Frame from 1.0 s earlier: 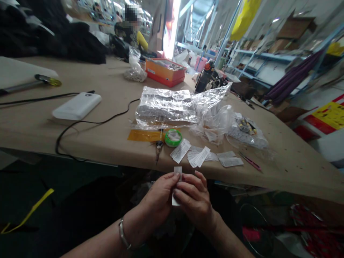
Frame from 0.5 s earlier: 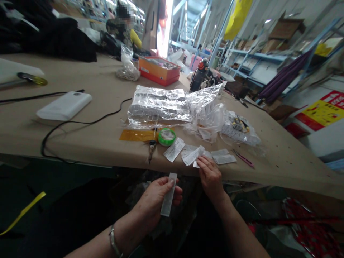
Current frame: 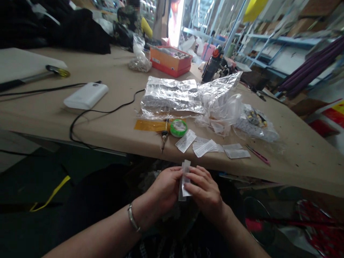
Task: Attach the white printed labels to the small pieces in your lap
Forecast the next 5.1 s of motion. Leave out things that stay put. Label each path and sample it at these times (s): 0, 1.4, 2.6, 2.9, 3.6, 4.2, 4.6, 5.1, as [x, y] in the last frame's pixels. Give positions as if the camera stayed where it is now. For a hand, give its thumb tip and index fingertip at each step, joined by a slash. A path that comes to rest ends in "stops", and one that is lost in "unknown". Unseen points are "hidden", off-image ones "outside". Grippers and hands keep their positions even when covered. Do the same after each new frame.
white printed label: [182, 186] [181, 185] [177, 185] [178, 187] [178, 194] [169, 189] [164, 186] [160, 163]
white printed label: hidden [241, 153] [178, 183] hidden hidden hidden hidden hidden
left hand: [189, 172]/[192, 170] [187, 173]/[189, 174] [186, 173]/[186, 174] [184, 173]/[189, 178] [188, 181]/[189, 186] [179, 176]/[181, 180] [173, 172]/[174, 180] [159, 160]/[162, 161]
right hand: [191, 188]/[185, 188] [246, 163]/[242, 158] [181, 194]/[173, 191] [194, 177]/[192, 166] [184, 184]/[176, 176] [181, 174]/[180, 162] [172, 169]/[174, 172] [164, 161]/[165, 163]

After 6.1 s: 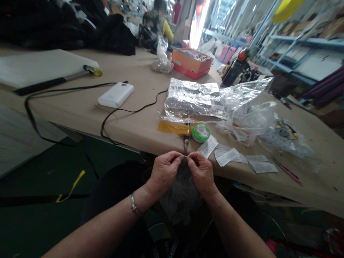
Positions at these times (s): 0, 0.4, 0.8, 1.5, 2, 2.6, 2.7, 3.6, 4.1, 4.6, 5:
white printed label: hidden hidden [211, 148] [202, 184] [205, 185] [206, 192] [207, 191] [205, 192] [206, 193] [202, 190] [202, 191]
white printed label: hidden hidden hidden [230, 156] [237, 157] [208, 187] [209, 187] hidden hidden hidden hidden
white printed label: hidden hidden hidden hidden hidden hidden hidden [266, 166] [276, 172] [204, 189] [203, 189]
left hand: [183, 158]/[185, 161] [179, 166]/[182, 164] [186, 173]/[188, 177] [209, 174]/[210, 175] [213, 176]/[212, 177] [213, 180]/[214, 179] [213, 177]/[214, 179] [212, 182]/[212, 183] [213, 182]/[214, 184] [208, 181]/[209, 180] [210, 181]/[211, 182]
right hand: [188, 158]/[187, 161] [203, 166]/[201, 164] [212, 161]/[206, 157] [226, 171]/[227, 157] [240, 167]/[234, 163] [212, 201]/[204, 198] [214, 200]/[205, 197] [262, 180]/[259, 170] [270, 187]/[271, 183] [208, 202]/[201, 201] [206, 203]/[199, 201]

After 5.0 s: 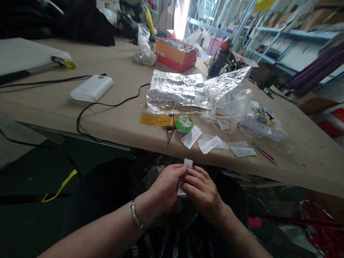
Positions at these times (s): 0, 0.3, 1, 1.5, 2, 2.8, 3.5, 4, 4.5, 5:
white printed label: [184, 178] [187, 184] [184, 186] [178, 187] [168, 182] [165, 155] [166, 152] hidden hidden hidden
white printed label: hidden hidden hidden hidden hidden hidden hidden hidden [193, 139] [182, 172]
left hand: [191, 168]/[192, 169] [193, 170]/[197, 175] [192, 174]/[193, 181] [187, 173]/[188, 178] [177, 168]/[179, 175] [164, 152]/[167, 155] [164, 148]/[167, 151] [160, 157]/[162, 154] [177, 164]/[178, 168] [190, 161]/[192, 163]
right hand: [188, 188]/[181, 188] [199, 179]/[198, 165] [192, 177]/[190, 162] [186, 174]/[182, 162] [175, 166]/[177, 169] [169, 153]/[170, 155] [170, 149]/[170, 152] [188, 154]/[186, 147] [196, 150]/[191, 150] [203, 163]/[202, 152]

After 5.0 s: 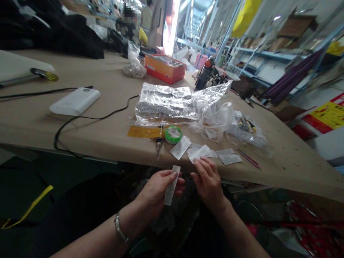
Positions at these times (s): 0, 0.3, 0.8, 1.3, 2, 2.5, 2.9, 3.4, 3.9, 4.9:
white printed label: [172, 186] [171, 189] [177, 191] [178, 193] [180, 195] [178, 196] [181, 196] [173, 192] [171, 192] [171, 203]
white printed label: [199, 154] [201, 156] [180, 186] [179, 192] hidden hidden hidden hidden hidden hidden
white printed label: hidden hidden hidden hidden [232, 161] [232, 159] [228, 166] [173, 190] [172, 191] hidden
left hand: [180, 173]/[182, 175] [181, 176]/[181, 179] [184, 178]/[186, 177] [187, 182]/[189, 181] [185, 183]/[187, 184] [185, 184]/[186, 185] [186, 182]/[189, 185] [179, 181]/[179, 180] [179, 181]/[179, 181] [183, 192]/[183, 197]
right hand: [193, 174]/[191, 163] [203, 164]/[198, 158] [185, 195]/[178, 195] [182, 201]/[177, 198] [235, 170]/[230, 165] [233, 167]/[230, 164] [226, 180]/[225, 178] [180, 203]/[173, 204] [175, 208]/[169, 200] [178, 187]/[175, 172]

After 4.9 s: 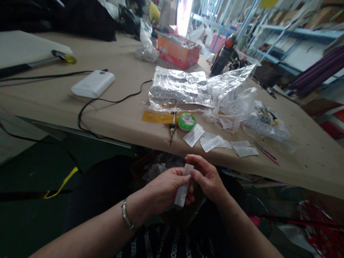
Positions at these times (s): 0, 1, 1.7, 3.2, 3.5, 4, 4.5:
white printed label: [184, 186] [182, 185] [171, 164] [167, 153] hidden hidden hidden
left hand: [196, 177]/[195, 182] [194, 177]/[193, 182] [175, 164]/[178, 166] [166, 146]/[169, 151] [161, 155]/[164, 156] [159, 159]/[163, 161] [179, 166]/[180, 169]
right hand: [191, 172]/[188, 158] [193, 168]/[191, 163] [176, 159]/[177, 163] [171, 148]/[171, 151] [182, 145]/[179, 147] [195, 129]/[197, 133] [199, 148]/[192, 146]

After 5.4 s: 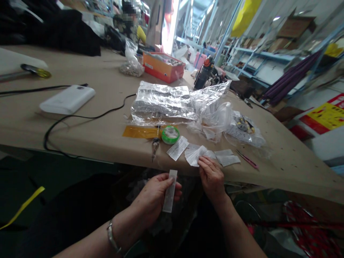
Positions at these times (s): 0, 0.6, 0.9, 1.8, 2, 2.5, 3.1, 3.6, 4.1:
white printed label: [170, 191] [172, 195] [172, 196] [172, 196] [174, 198] [164, 196] [168, 201] [170, 213] [168, 219]
white printed label: [198, 156] [172, 192] [172, 193] hidden hidden hidden hidden hidden hidden
white printed label: hidden hidden hidden [230, 164] [240, 169] [165, 194] hidden hidden hidden
left hand: [176, 179]/[177, 180] [179, 182]/[181, 183] [181, 182]/[184, 184] [177, 184]/[179, 184] [179, 184]/[180, 185] [172, 183]/[172, 184] [172, 183]/[178, 186] [178, 192]/[184, 193] [178, 202]/[181, 208]
right hand: [201, 167]/[196, 162] [176, 204]/[170, 204] [178, 204]/[171, 205] [232, 172]/[229, 167] [235, 174]/[235, 171] [169, 205]/[162, 205] [182, 191]/[181, 181] [177, 198]/[170, 188] [176, 206]/[172, 197]

